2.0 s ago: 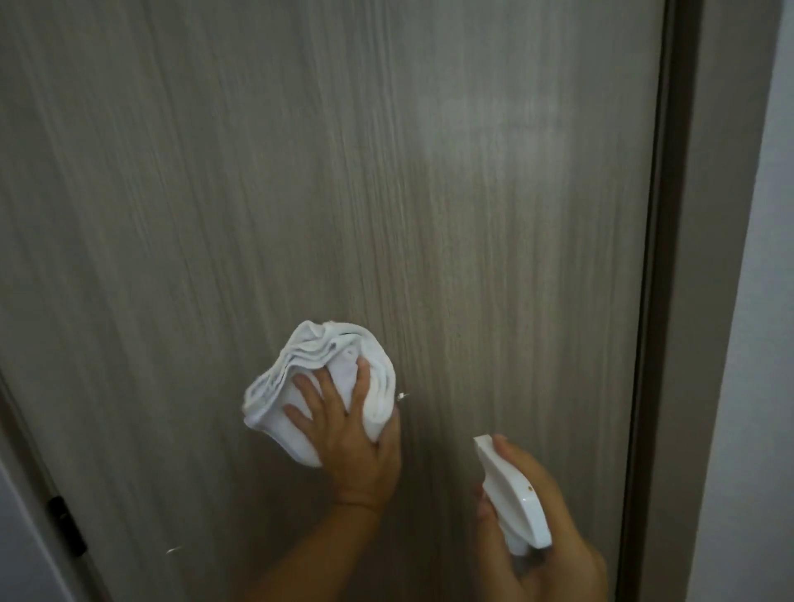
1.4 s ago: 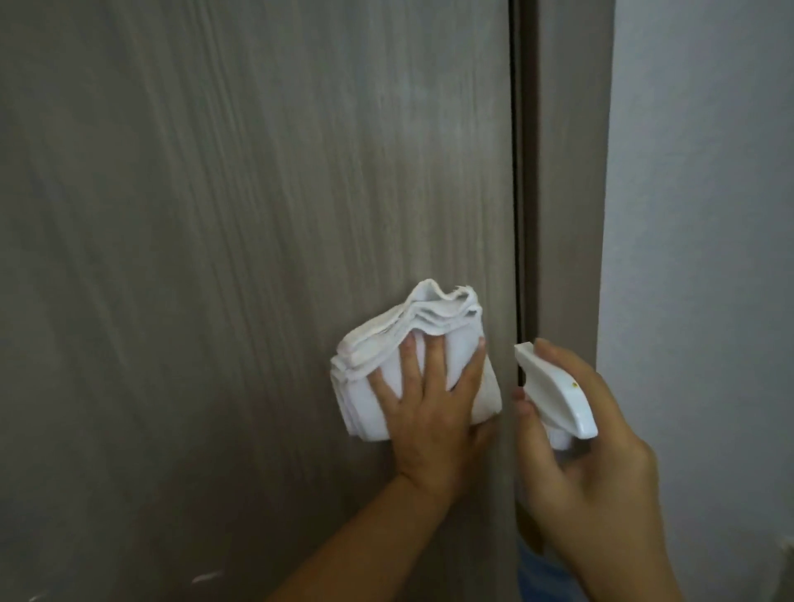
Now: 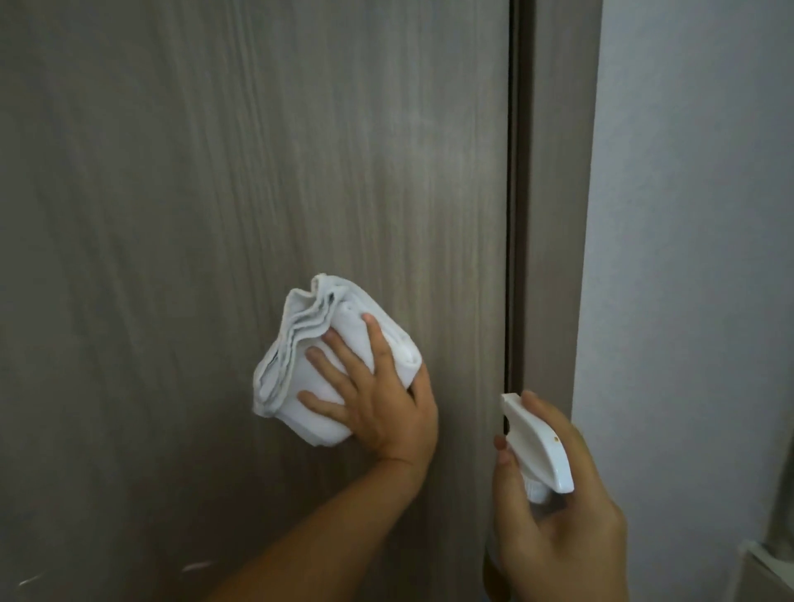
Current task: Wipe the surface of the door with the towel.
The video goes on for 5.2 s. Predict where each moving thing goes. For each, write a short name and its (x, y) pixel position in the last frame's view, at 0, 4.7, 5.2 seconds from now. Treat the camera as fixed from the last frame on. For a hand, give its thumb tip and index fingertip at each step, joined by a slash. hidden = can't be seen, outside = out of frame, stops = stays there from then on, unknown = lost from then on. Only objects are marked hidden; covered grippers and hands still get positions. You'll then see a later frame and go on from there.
white folded towel: (333, 354) outside outside
blue spray cleaner bottle with white trigger: (537, 484) outside outside
left hand: (415, 358)/(362, 317) outside unknown
right hand: (483, 461)/(502, 405) outside outside/(276, 575)

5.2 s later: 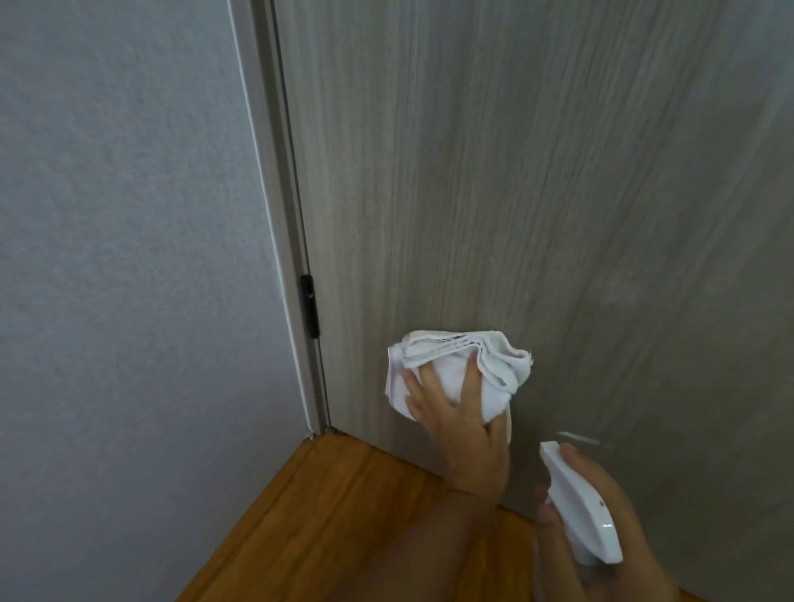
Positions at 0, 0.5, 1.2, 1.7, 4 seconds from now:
white folded towel: (351, 351) (346, 354) (461, 399) (359, 359) (650, 470)
blue spray cleaner bottle with white trigger: (583, 544) (510, 508) (576, 556) (542, 554) outside
right hand: (661, 524)/(679, 496) (471, 474)/(489, 426) (549, 484)/(567, 428) (511, 515)/(526, 455) outside

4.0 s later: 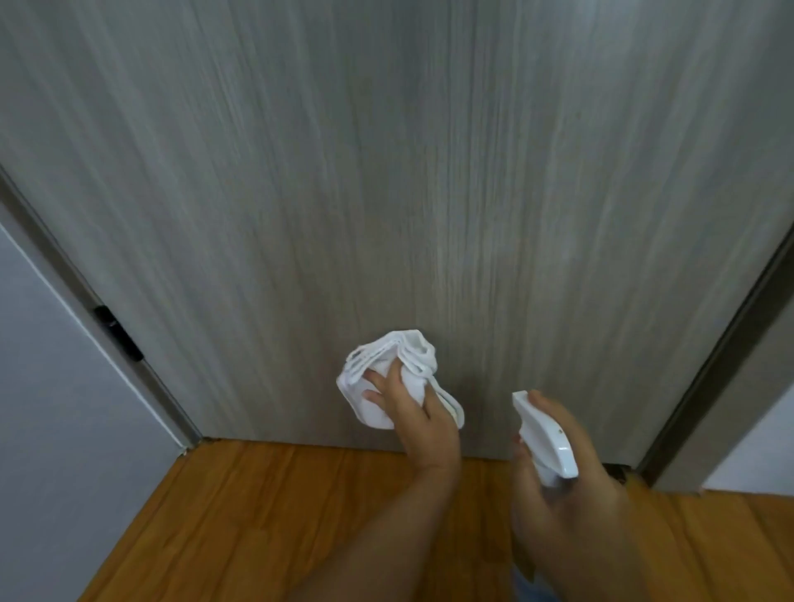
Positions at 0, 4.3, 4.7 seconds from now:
white folded towel: (397, 377) (607, 308) (618, 317)
left hand: (428, 383)/(406, 356) (642, 349)/(659, 304) (612, 355)/(686, 305)

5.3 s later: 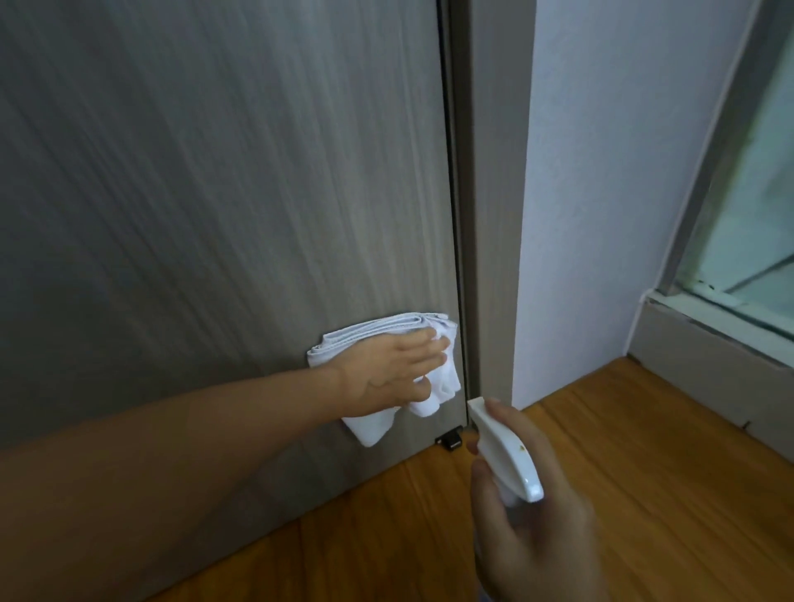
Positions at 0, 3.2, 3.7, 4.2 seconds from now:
white folded towel: (387, 370) hidden hidden outside
blue spray cleaner bottle with white trigger: (506, 494) hidden hidden outside

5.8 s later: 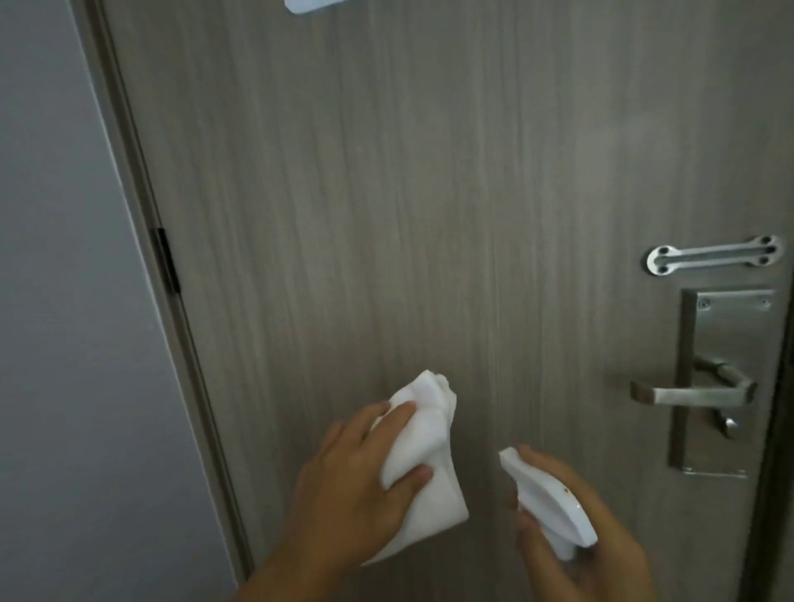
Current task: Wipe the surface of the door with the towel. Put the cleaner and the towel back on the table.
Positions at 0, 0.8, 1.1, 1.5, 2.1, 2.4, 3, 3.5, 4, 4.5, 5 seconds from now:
white folded towel: (417, 462) (269, 60) (154, 43) outside hidden hidden hidden hidden hidden hidden hidden
blue spray cleaner bottle with white trigger: (556, 534) (412, 54) (278, 46) outside hidden hidden hidden hidden hidden hidden hidden
left hand: (433, 487)/(409, 404) (282, 50)/(275, 17) (156, 31)/outside outside unknown
right hand: (495, 529)/(519, 474) outside outside outside unknown

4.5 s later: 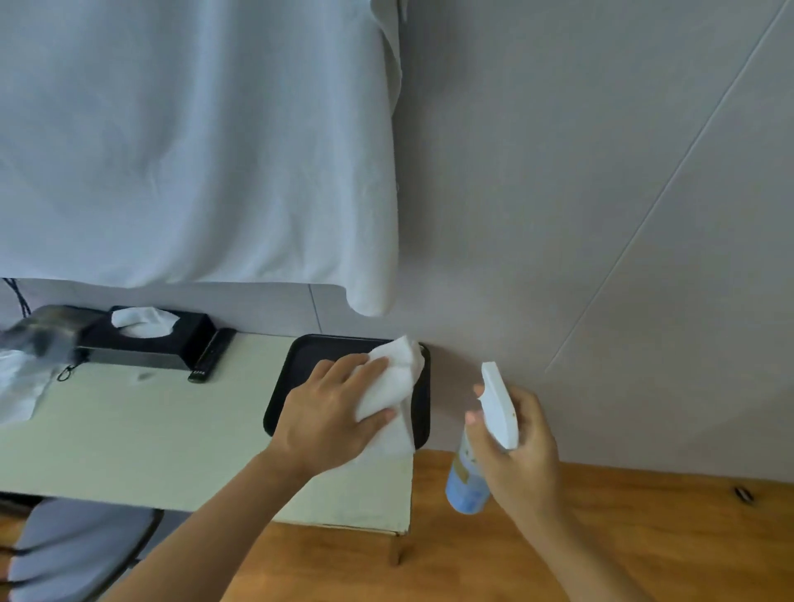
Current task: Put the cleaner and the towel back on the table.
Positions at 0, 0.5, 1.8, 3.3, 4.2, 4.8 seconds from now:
white folded towel: (385, 397) (311, 401) (237, 391) (357, 399) (350, 354) (345, 367)
blue spray cleaner bottle with white trigger: (480, 447) (387, 397) (268, 324) (288, 320) stops
left hand: (391, 411)/(378, 364) (315, 411)/(306, 373) (237, 403)/(241, 369) (341, 394)/(329, 374) (324, 361)/(331, 350) (317, 359)/(325, 348)
right hand: (469, 418)/(488, 391) (382, 390)/(391, 356) (271, 312)/(287, 297) (373, 377)/(384, 382) (383, 368)/(387, 359) (384, 363)/(381, 354)

